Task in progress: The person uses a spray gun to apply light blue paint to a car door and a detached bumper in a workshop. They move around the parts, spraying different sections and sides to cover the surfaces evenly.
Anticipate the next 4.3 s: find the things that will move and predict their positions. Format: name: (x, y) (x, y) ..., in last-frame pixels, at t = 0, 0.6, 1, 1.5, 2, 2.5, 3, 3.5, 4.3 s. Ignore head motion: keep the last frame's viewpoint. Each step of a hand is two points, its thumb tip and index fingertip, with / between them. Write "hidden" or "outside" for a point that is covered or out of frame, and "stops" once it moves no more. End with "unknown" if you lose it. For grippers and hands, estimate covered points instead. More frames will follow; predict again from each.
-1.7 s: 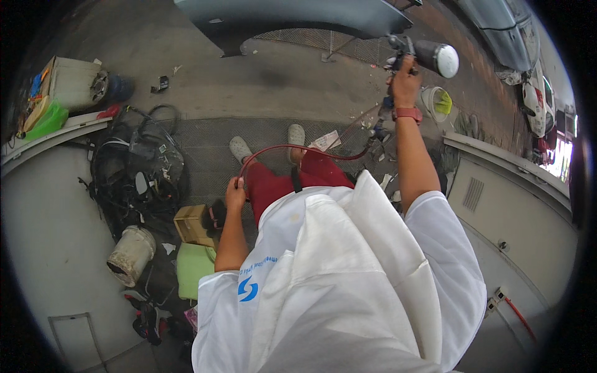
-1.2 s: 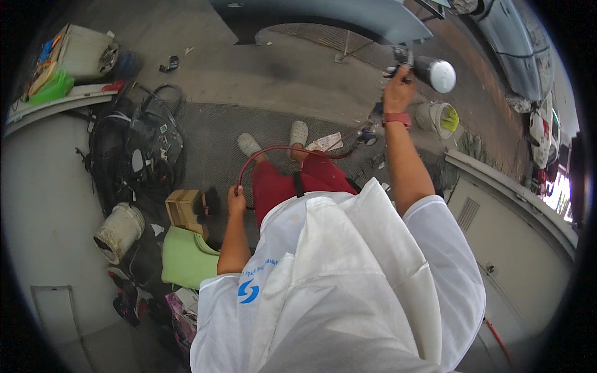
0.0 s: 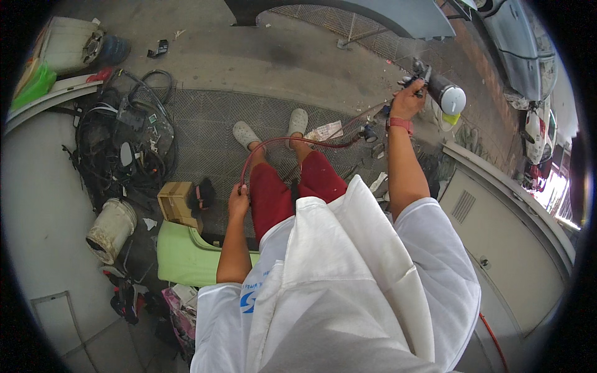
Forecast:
paint spray gun with metal cup: (435, 86) (276, 27) (293, 41) (273, 40) (257, 38) (273, 47) (348, 49) (404, 86) (275, 33)
red air hose: (282, 139) (239, 155) (237, 152) (232, 145) (238, 140) (265, 122) (289, 100) (284, 116) (287, 140)
left hand: (244, 186)/(242, 186) (233, 212)/(235, 212) (233, 207)/(234, 207) (225, 194)/(227, 196) (226, 180)/(223, 180) (241, 150)/(239, 149) (266, 141)/(263, 136) (258, 169)/(253, 166) (269, 166)/(261, 161)
right hand: (417, 77)/(409, 80) (255, 40)/(265, 25) (268, 45)/(280, 34) (254, 48)/(263, 38) (246, 51)/(252, 41) (264, 58)/(268, 50) (328, 59)/(335, 41) (391, 82)/(384, 81) (273, 52)/(276, 44)

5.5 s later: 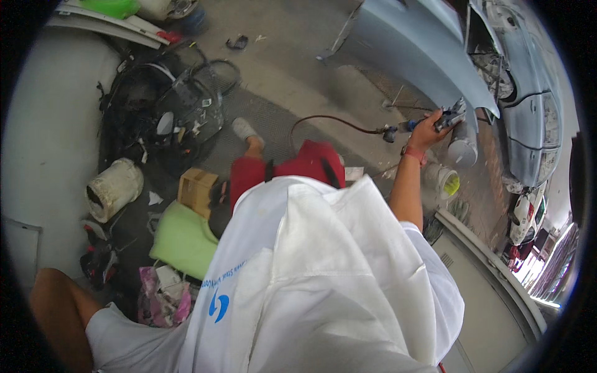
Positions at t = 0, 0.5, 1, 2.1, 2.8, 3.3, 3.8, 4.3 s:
paint spray gun with metal cup: (458, 129) (396, 65) (311, 27) (322, 64) (315, 36) (322, 25) (335, 7) (328, 38)
red air hose: (322, 117) (302, 122) hidden (293, 80) (286, 26) outside outside outside
right hand: (437, 113)/(459, 120) (361, 65)/(369, 62) (289, 23)/(299, 21) (310, 53)/(316, 63) (311, 23)/(327, 37) (321, 7)/(332, 28) outside (335, 15)/(335, 29)

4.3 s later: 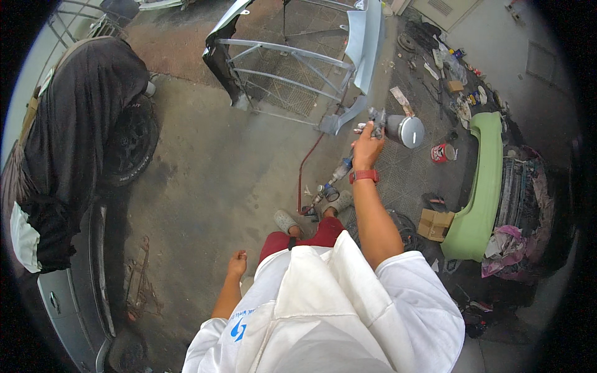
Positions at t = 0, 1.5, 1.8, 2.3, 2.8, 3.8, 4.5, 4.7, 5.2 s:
paint spray gun with metal cup: (392, 127) (220, 50) (234, 65) (233, 99) (230, 96) (281, 108) (481, 160) (513, 127) (501, 38)
red air hose: (300, 177) (289, 150) (267, 158) (256, 161) (257, 165) (267, 173) (353, 183) (404, 200) (436, 138)
left hand: (245, 254)/(244, 252) (286, 191)/(276, 186) (293, 221)/(286, 220) (286, 236)/(281, 229) (278, 238)/(275, 231) (271, 210)/(266, 190) (362, 217)/(368, 211) (396, 202)/(399, 196) (400, 130)/(392, 131)
right hand: (370, 122)/(371, 121) (210, 73)/(217, 62) (218, 82)/(225, 73) (229, 111)/(238, 107) (226, 109)/(232, 102) (266, 120)/(273, 107) (483, 156)/(469, 157) (513, 124)/(500, 123) (503, 33)/(497, 29)

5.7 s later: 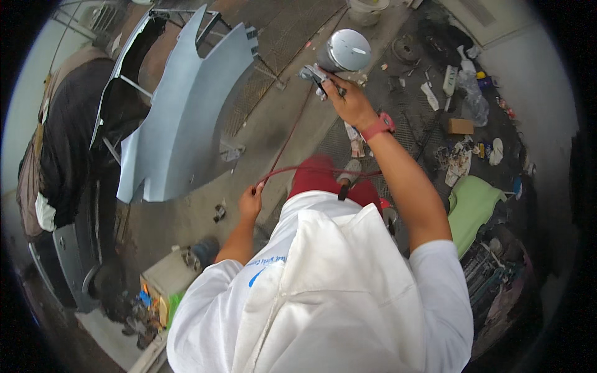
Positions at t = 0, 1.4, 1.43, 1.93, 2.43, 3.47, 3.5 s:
paint spray gun with metal cup: (334, 63) (275, 45) (275, 41) outside outside (143, 7) (146, 7)
red air hose: (298, 168) (362, 111) (363, 107) (347, 91) (354, 68) outside outside
left hand: (262, 181)/(257, 188) (370, 131)/(374, 153) (372, 129)/(375, 151) (366, 133)/(372, 148) (367, 116)/(375, 130) (311, 5)/(319, 12) (308, 1)/(316, 8)
right hand: (324, 80)/(319, 74) (294, 48)/(287, 54) (293, 44)/(285, 50) outside outside outside/(163, 3) outside/(166, 2)

